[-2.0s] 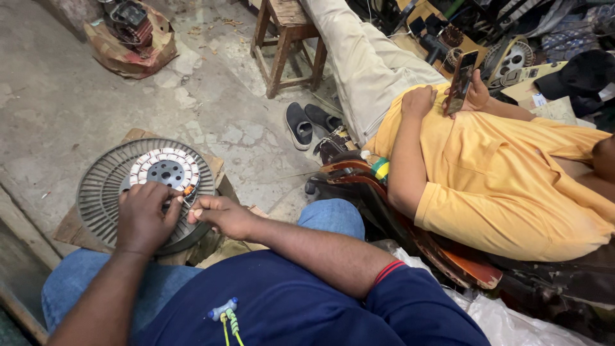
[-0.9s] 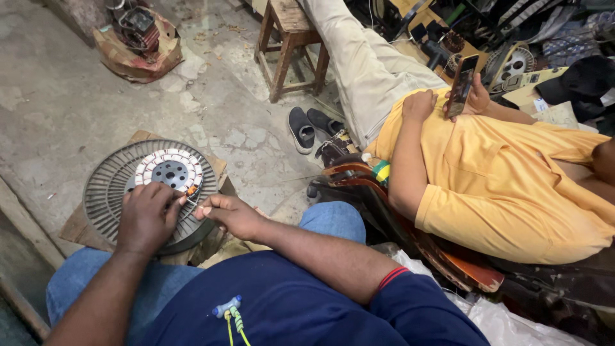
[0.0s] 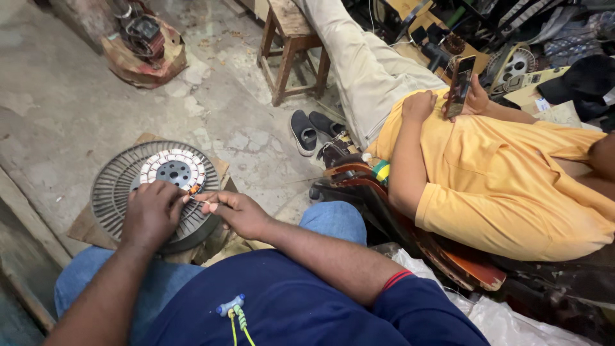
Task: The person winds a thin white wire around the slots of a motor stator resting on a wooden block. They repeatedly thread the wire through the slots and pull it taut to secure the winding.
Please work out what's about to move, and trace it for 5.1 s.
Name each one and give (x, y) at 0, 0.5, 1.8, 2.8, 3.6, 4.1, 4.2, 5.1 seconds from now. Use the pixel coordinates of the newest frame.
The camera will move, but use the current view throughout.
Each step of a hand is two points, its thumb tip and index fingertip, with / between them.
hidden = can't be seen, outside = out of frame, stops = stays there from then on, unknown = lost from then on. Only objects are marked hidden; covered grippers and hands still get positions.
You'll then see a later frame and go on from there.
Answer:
thin white wire: (200, 201) (223, 217) (222, 248) (202, 261) (200, 242) (205, 235) (205, 234) (193, 232)
left hand: (186, 200)/(180, 195) (213, 231)/(205, 222) (150, 299)/(154, 286) (158, 295)/(139, 309) (184, 286)/(193, 282) (161, 295)/(157, 287) (158, 290)/(151, 282) (166, 275)/(153, 268)
right hand: (212, 207)/(200, 205) (246, 218)/(242, 218) (370, 168)/(366, 161) (317, 175)/(327, 175) (228, 299)/(232, 295) (233, 295)/(237, 292) (231, 295)/(235, 294) (193, 272)/(191, 258)

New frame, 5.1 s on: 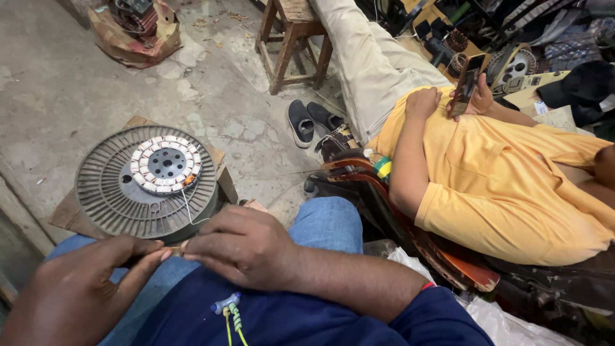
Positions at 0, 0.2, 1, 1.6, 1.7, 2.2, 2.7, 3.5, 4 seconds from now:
thin white wire: (190, 219) (187, 217) (184, 213) (206, 217) stops
left hand: (161, 263)/(147, 255) (166, 270)/(159, 258) (160, 252)/(154, 227) (129, 185)/(127, 170) (138, 193)/(135, 175) (147, 245)/(148, 221) (157, 253)/(160, 223) (149, 263)/(148, 232) (148, 263)/(148, 230)
right hand: (191, 262)/(188, 248) (194, 251)/(191, 237) (198, 241)/(197, 230) (218, 174)/(219, 169) (214, 172)/(215, 167) (207, 173)/(205, 167) (217, 181)/(216, 172) (212, 174)/(211, 168) (211, 177)/(211, 172)

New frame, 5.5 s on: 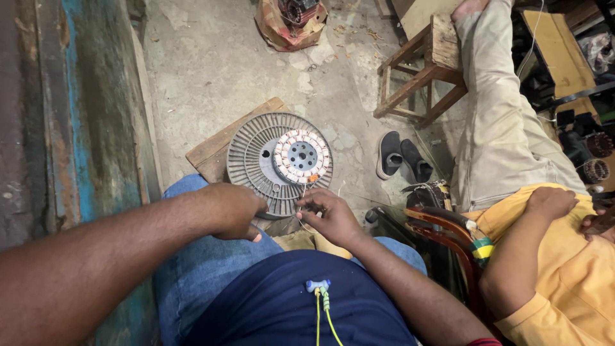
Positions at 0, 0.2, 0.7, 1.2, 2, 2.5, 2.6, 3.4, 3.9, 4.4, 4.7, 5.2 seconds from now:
left hand: (256, 241)/(260, 212) (256, 241)/(260, 211) (264, 220)/(268, 195) (283, 205)/(294, 178) (284, 203)/(305, 182) (280, 200)/(298, 175) (284, 197)/(296, 175) (296, 186)/(291, 181) (297, 186)/(291, 180) (290, 184)/(293, 179) (289, 183)/(299, 178) (295, 184)/(297, 175)
right hand: (300, 215)/(300, 205) (301, 215)/(301, 203) (315, 208)/(315, 201) (311, 209)/(310, 200) (313, 211)/(312, 202) (306, 211)/(303, 202) stops

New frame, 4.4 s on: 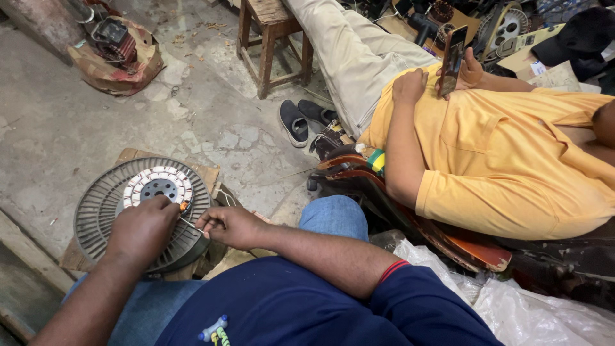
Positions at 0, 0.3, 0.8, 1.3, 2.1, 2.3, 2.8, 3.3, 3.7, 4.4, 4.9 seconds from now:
thin white wire: (191, 225) (193, 224) (191, 221) (195, 226) (196, 226) (196, 226) (196, 227) (193, 226) (194, 223) (179, 215) (180, 219)
right hand: (209, 232)/(199, 227) (208, 233)/(199, 227) (211, 231)/(201, 225) (211, 236)/(203, 227) (211, 236)/(202, 229) (211, 237)/(203, 231) (215, 234)/(205, 234) (211, 237)/(204, 236) (216, 233)/(203, 228) (182, 213)/(182, 209) (181, 215)/(180, 210)

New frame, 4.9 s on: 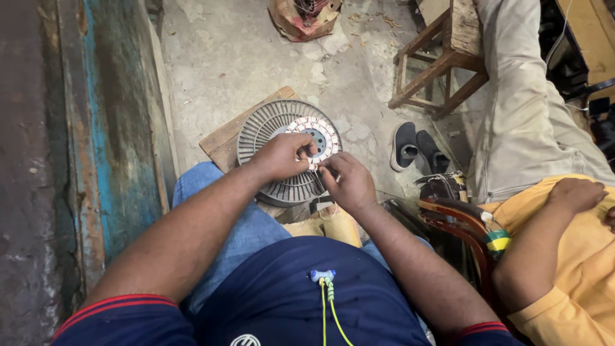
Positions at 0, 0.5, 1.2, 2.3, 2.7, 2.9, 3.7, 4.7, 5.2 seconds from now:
thin white wire: (317, 173) (313, 169) (313, 170) (315, 173) (312, 170) (316, 172) (325, 192) (315, 179) (316, 175)
right hand: (322, 171)/(324, 167) (319, 172)/(318, 169) (319, 173)/(322, 168) (322, 172)/(328, 165) (326, 178)/(327, 166) (325, 179)/(328, 167) (360, 205)/(364, 197) (317, 183)/(323, 176) (318, 181)/(324, 178)

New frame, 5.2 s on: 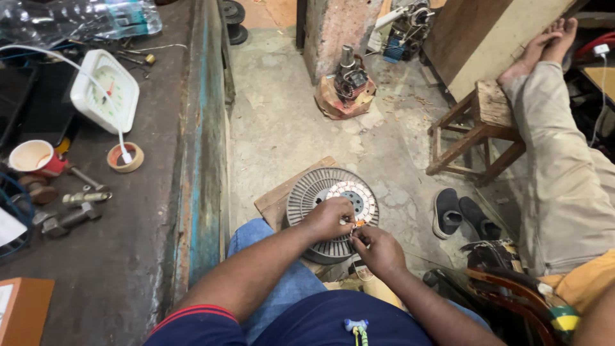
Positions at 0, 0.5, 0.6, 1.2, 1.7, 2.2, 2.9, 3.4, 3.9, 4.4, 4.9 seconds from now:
thin white wire: (352, 234) (351, 233) (351, 231) (344, 231) (341, 234) (348, 227) (372, 232) (369, 234) stops
left hand: (351, 225)/(351, 219) (349, 226)/(348, 219) (348, 225)/(347, 218) (338, 221)/(337, 216) (339, 224)/(336, 217) (343, 218)/(337, 212) (362, 218)/(357, 214) (365, 218)/(361, 213) (363, 217)/(360, 213) (362, 221)/(360, 216) (359, 212)/(359, 210)
right hand: (353, 240)/(359, 237) (353, 239)/(358, 237) (354, 238)/(359, 237) (349, 240)/(350, 239) (344, 242)/(342, 243) (356, 234)/(354, 232) (379, 238)/(376, 235) (379, 245)/(373, 241) (375, 251)/(367, 249) (374, 250)/(370, 254) (377, 252)/(370, 253)

